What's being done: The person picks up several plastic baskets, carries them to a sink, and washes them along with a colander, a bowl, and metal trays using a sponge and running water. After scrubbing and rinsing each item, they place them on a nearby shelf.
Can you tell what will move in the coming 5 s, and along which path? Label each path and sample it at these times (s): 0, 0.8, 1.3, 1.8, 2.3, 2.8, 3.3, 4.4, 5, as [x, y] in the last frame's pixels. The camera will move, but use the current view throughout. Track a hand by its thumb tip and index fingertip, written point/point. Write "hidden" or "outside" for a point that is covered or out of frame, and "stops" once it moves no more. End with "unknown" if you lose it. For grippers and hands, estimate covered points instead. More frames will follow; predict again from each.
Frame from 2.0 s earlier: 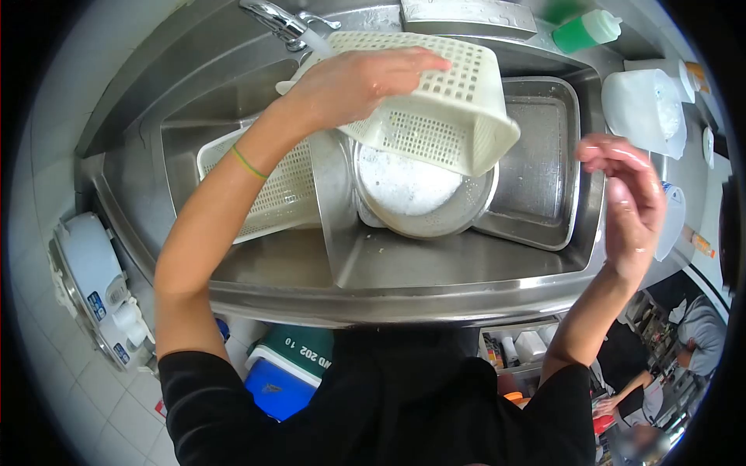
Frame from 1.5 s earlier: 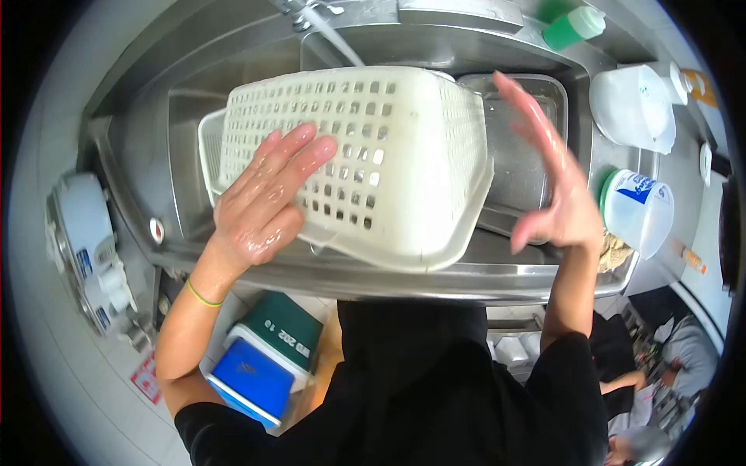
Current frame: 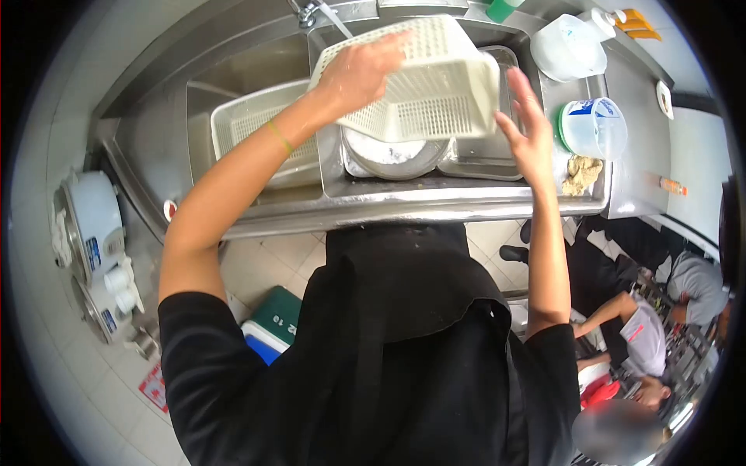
white perforated plastic basket: [408, 82] [266, 100] [233, 149] [270, 123] stops
round metal colander: [396, 149] [396, 149] [396, 149] [402, 119] [412, 110] [412, 110] [412, 110] [398, 94] [402, 101]
blue and green sponge: hidden hidden hidden hidden [618, 148] [627, 133] [413, 99] [426, 65] [465, 79]
left hand: [376, 69]/[387, 62] [118, 144]/[113, 134] [170, 157]/[161, 148] [303, 106]/[308, 84] [616, 138]/[621, 139] [612, 133]/[616, 123] [417, 99]/[410, 88] [432, 60]/[414, 56] [467, 87]/[469, 85]
right hand: [502, 111]/[513, 69] [442, 57]/[437, 46] [353, 35]/[346, 40] [446, 138]/[444, 125] [608, 190]/[609, 182] [605, 222]/[605, 215] [455, 98]/[456, 97] [449, 104]/[449, 95] [450, 112]/[453, 108]

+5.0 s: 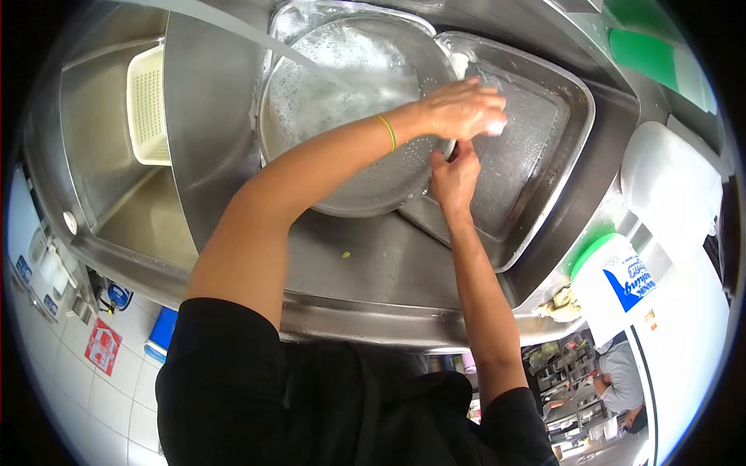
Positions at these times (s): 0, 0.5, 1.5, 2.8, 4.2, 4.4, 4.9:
round metal colander: [356, 114] [360, 124] [346, 162] [371, 184] [291, 151] [225, 101] [443, 102]
blue and green sponge: [492, 103] [287, 30] [282, 102] outside hidden hidden hidden
left hand: [488, 118]/[494, 114] [300, 39]/[306, 28] [291, 125]/[303, 111] outside [334, 7]/[345, 12] [162, 128]/[191, 67] [313, 83]/[315, 73]
right hand: [438, 149]/[446, 142] [437, 156]/[444, 151] [438, 165]/[446, 160] [332, 226]/[326, 216] [321, 113]/[295, 111] [267, 12]/[229, 10] [593, 150]/[607, 159]

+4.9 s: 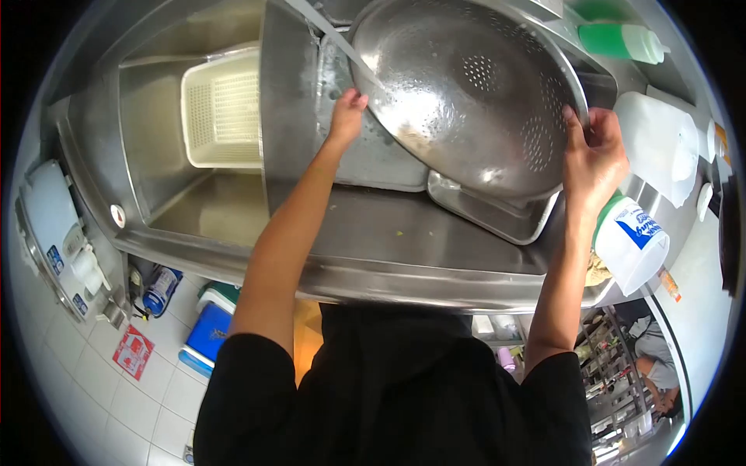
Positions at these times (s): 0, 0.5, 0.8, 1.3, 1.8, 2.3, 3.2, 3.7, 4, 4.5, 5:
round metal colander: [469, 96] [439, 93] [406, 78] [374, 153] [493, 140] [362, 168] [346, 119] [206, 434] [137, 333] [209, 276] [207, 235]
left hand: [363, 93]/[363, 85] [321, 41]/[320, 31] [319, 8]/[313, 1] [316, 62]/[314, 55] [385, 70]/[380, 73] [269, 94]/[261, 92] [294, 119]/[295, 104] [162, 416]/[166, 418] [176, 371]/[179, 371] [225, 289]/[226, 288] [217, 247]/[218, 248]
right hand: [569, 110]/[580, 114] [510, 173]/[516, 164] [453, 143]/[453, 142] [467, 159]/[460, 165] [572, 194]/[579, 177] [474, 152]/[471, 160] [510, 197]/[507, 182] [484, 223]/[483, 222] [292, 286]/[293, 279] [195, 225]/[192, 214] [182, 198]/[189, 196]

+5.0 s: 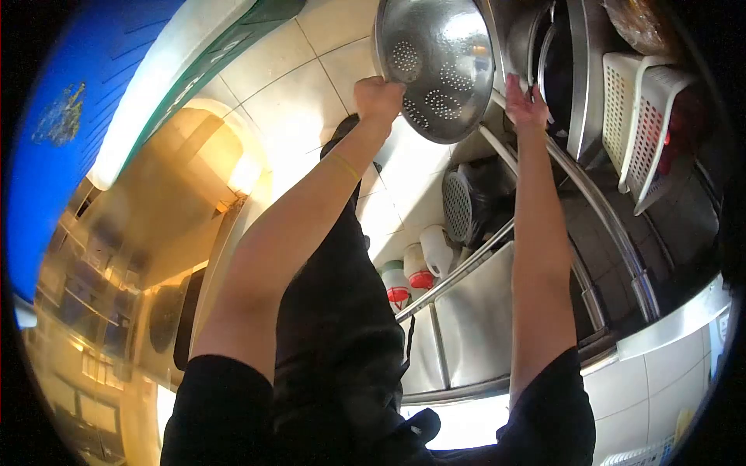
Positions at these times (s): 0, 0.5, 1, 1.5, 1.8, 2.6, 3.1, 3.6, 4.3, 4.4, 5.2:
round metal colander: [435, 61] [381, 54] [382, 58] [524, 48] hidden hidden hidden hidden hidden hidden hidden
rectangular metal tray: [422, 362] [422, 362] [422, 362] [422, 362] [422, 362] [422, 362] [416, 348] [440, 389] [426, 379] stops
blue and green sponge: hidden hidden hidden hidden hidden hidden hidden [403, 414] [403, 414] [403, 414] [418, 427]
stack of metal bowls: [545, 58] [456, 47] [466, 34] [551, 50] hidden hidden hidden hidden hidden hidden hidden
left hand: [396, 88]/[394, 87] [395, 93]/[391, 97] [393, 76]/[393, 70] [453, 172]/[459, 168] [444, 396]/[448, 394] [439, 339]/[446, 335] [448, 353]/[455, 350] [466, 392]/[468, 391] [466, 374]/[467, 373] [440, 411]/[440, 411] [420, 423]/[419, 425]
right hand: [538, 84]/[521, 77] [457, 110]/[438, 103] [473, 123]/[464, 118] [420, 239]/[412, 232] [399, 346]/[403, 339] [393, 409]/[393, 408] [392, 417]/[392, 416] [398, 447]/[401, 444] [387, 432]/[389, 433] [382, 433]/[384, 433] [393, 430]/[394, 430]

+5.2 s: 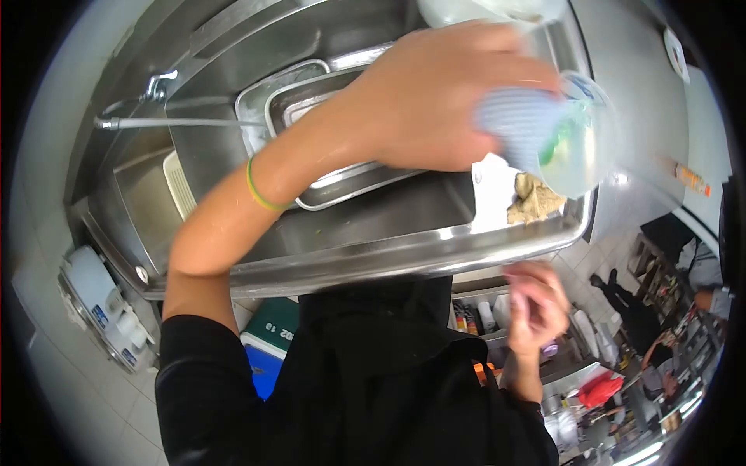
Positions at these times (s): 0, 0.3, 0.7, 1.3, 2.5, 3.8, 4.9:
rectangular metal tray: [326, 140] [326, 140] [313, 141] [311, 133] [303, 116] [318, 134] [199, 100]
blue and green sponge: [522, 126] [301, 151] [281, 139] [342, 72] [340, 71] [382, 183] [168, 125]
left hand: [474, 124]/[534, 91] [297, 159]/[308, 136] [283, 145]/[277, 132] [341, 66]/[334, 81] [351, 76]/[337, 72] [384, 192]/[388, 170] [167, 129]/[162, 111]
right hand: [512, 286]/[515, 280] [392, 187]/[385, 174] [373, 109]/[386, 87] [369, 113]/[377, 100] [367, 103]/[368, 79] [358, 103]/[367, 105] [228, 103]/[214, 104]

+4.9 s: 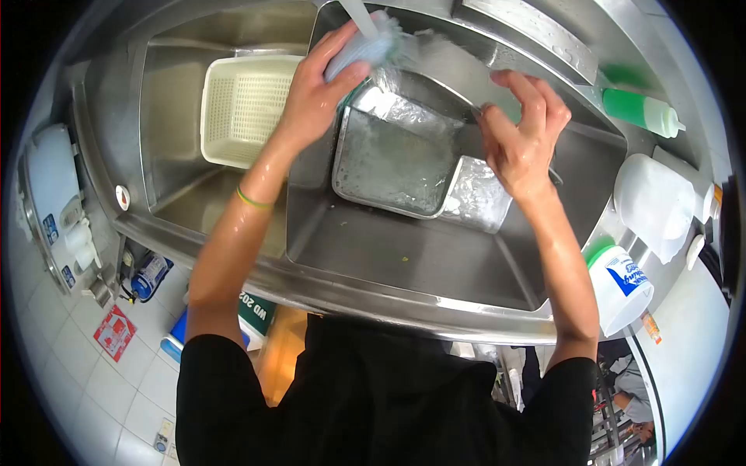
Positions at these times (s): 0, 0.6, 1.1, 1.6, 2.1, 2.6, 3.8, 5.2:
rectangular metal tray: [466, 82] [492, 187] [453, 147] [427, 163] [426, 174] [482, 204] [404, 159] [440, 166]
blue and green sponge: [364, 49] [421, 138] [439, 57] [427, 56] [398, 148] [377, 217] hidden hidden
left hand: [371, 58]/[364, 17] [425, 136]/[417, 126] [448, 70]/[438, 40] [435, 68]/[430, 42] [440, 123]/[441, 128] [396, 197]/[400, 185] [315, 189]/[300, 160] [376, 76]/[362, 57]
right hand: [494, 124]/[494, 119] [531, 200]/[540, 206] [469, 178]/[460, 170] [417, 189]/[415, 190] [415, 214]/[410, 213] [473, 223]/[470, 212] [383, 134]/[382, 118] [535, 200]/[535, 199]

